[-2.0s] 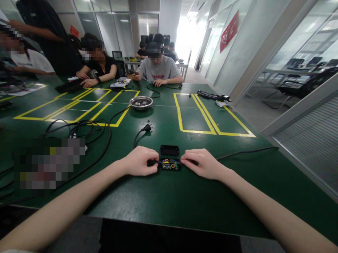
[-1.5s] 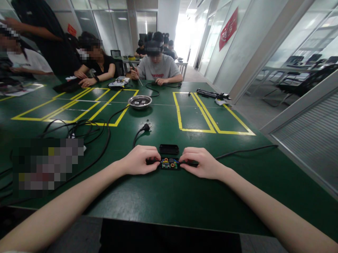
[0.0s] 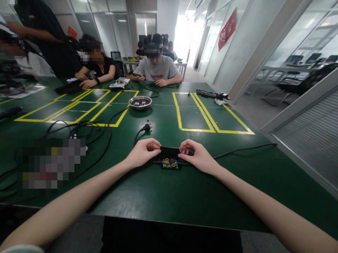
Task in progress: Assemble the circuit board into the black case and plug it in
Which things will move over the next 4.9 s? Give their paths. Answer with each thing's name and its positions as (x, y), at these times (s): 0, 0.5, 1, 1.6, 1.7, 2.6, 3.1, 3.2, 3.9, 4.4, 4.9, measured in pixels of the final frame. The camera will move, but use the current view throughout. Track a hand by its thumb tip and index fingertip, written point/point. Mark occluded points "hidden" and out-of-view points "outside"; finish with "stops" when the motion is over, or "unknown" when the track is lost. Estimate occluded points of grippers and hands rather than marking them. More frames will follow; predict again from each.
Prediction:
black case top cover: (170, 152) (171, 152) (171, 154) (170, 159) (170, 160) (172, 161) (172, 163) (173, 163) (173, 162) (173, 161) (167, 158)
left hand: (161, 152)/(161, 149) (162, 154)/(162, 149) (162, 153)/(161, 152) (163, 152)/(162, 155) (163, 153)/(162, 155) (164, 169)/(167, 159) (164, 169)/(166, 162) (164, 167)/(166, 162) (165, 166)/(165, 163) (171, 168)/(166, 161) (171, 160)/(164, 166)
right hand: (178, 155)/(178, 151) (180, 156)/(176, 149) (179, 155)/(176, 153) (181, 166)/(177, 160) (181, 167)/(177, 161) (178, 171)/(168, 159) (179, 166)/(168, 159) (180, 165)/(168, 158) (176, 166)/(170, 159) (174, 168)/(172, 159) (178, 165)/(168, 158)

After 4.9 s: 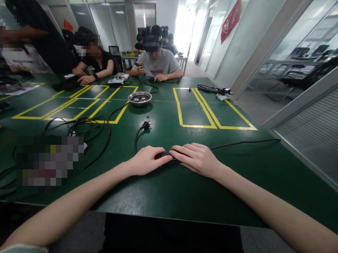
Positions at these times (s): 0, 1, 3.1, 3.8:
circuit board with power cord: (171, 162) (171, 162) (171, 162) (238, 126)
black case top cover: (168, 155) (171, 154) (248, 126) hidden
black case bottom half: (173, 161) (172, 160) (236, 130) (236, 130)
left hand: (171, 157)/(164, 162) (170, 158)/(168, 155) (166, 160)/(172, 158) (166, 161)/(171, 160)
right hand: (178, 161)/(169, 154) (175, 165)/(166, 149) (253, 124)/(251, 124) (235, 126)/(238, 128)

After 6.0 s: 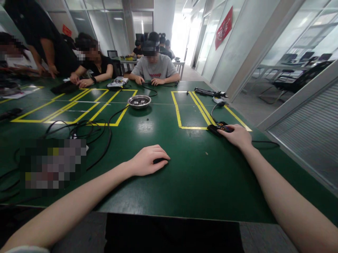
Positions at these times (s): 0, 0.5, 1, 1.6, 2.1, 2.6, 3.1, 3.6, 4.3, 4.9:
circuit board with power cord: hidden (175, 164) (172, 166) (170, 156) (169, 155) (170, 164) (170, 166) (169, 162) stops
black case top cover: hidden (167, 157) (168, 151) (170, 145) stops
left hand: (167, 162)/(170, 163) (170, 168)/(169, 158) (168, 172)/(167, 161) (160, 156)/(160, 156) (158, 152)/(156, 155) (154, 162)/(154, 165) (156, 166)/(156, 168) (156, 163)/(151, 165) (120, 143)/(110, 134) (161, 161)/(160, 162)

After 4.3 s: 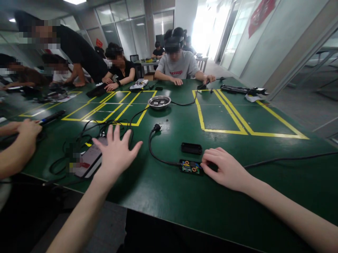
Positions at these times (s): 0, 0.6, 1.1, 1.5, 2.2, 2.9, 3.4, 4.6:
circuit board with power cord: (190, 167) (194, 168) (196, 170) (196, 170) (196, 170) (196, 170) (196, 170) hidden
black case top cover: (191, 148) (191, 148) (190, 147) (193, 148) (193, 153) (194, 165) (194, 167) (195, 170)
left hand: (140, 141)/(131, 132) (180, 164)/(179, 164) (180, 150)/(179, 144) (183, 156)/(180, 144) (185, 147)/(182, 148) (187, 160)/(184, 155) (186, 163)/(184, 156) (188, 163)/(185, 165)
right hand: (201, 163)/(206, 169) (200, 163)/(206, 169) (198, 153)/(196, 144) (200, 160)/(193, 147) (201, 152)/(193, 147) (204, 173)/(193, 160) (207, 176)/(195, 167) (198, 180)/(187, 167)

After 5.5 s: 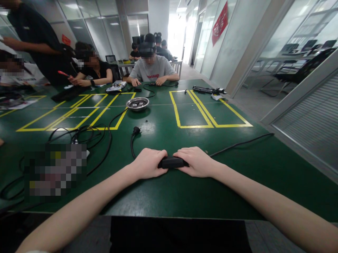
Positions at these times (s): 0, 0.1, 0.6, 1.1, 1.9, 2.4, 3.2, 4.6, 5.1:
black case top cover: (172, 162) (172, 162) (172, 162) (174, 158) (173, 158) (174, 157) (172, 155) (234, 121) (237, 120)
black case bottom half: (172, 166) (172, 166) (172, 166) (173, 162) (173, 162) (173, 162) (172, 160) (241, 123) (179, 167)
left hand: (166, 167)/(163, 163) (169, 168)/(162, 165) (171, 170)/(162, 164) (170, 164)/(169, 155) (171, 163)/(169, 155) (171, 155)/(171, 157) (172, 162)/(167, 159) (166, 157)/(170, 154) (166, 160)/(172, 155)
right hand: (176, 166)/(173, 162) (175, 167)/(174, 163) (175, 167)/(171, 160) (173, 165)/(171, 155) (174, 166)/(170, 154) (176, 162)/(168, 152) (175, 163)/(167, 152) (227, 124)/(235, 123) (242, 122)/(242, 122)

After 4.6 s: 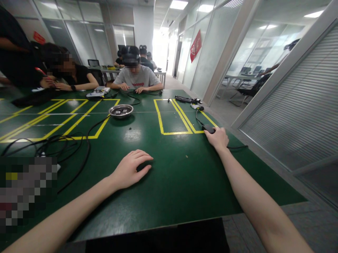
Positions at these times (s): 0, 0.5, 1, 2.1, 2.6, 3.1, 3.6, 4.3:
circuit board with power cord: hidden (207, 133) (209, 131) (162, 166) (161, 166) (159, 169) (158, 166) (155, 162)
black case top cover: (209, 129) (211, 128) hidden (155, 155) (152, 151) stops
black case bottom half: (208, 132) (158, 175) stops
left hand: (149, 166)/(153, 162) (149, 168)/(155, 162) (150, 169)/(156, 163) (152, 172)/(154, 161) (153, 186)/(155, 163) (150, 176)/(154, 160) (150, 171)/(154, 163) (147, 162)/(147, 162)
right hand: (204, 131)/(210, 130) (215, 129)/(215, 128) (205, 132)/(209, 131) (163, 177)/(156, 163) (159, 172)/(155, 165) (158, 176)/(153, 166) (159, 175)/(153, 163) (155, 174)/(152, 157)

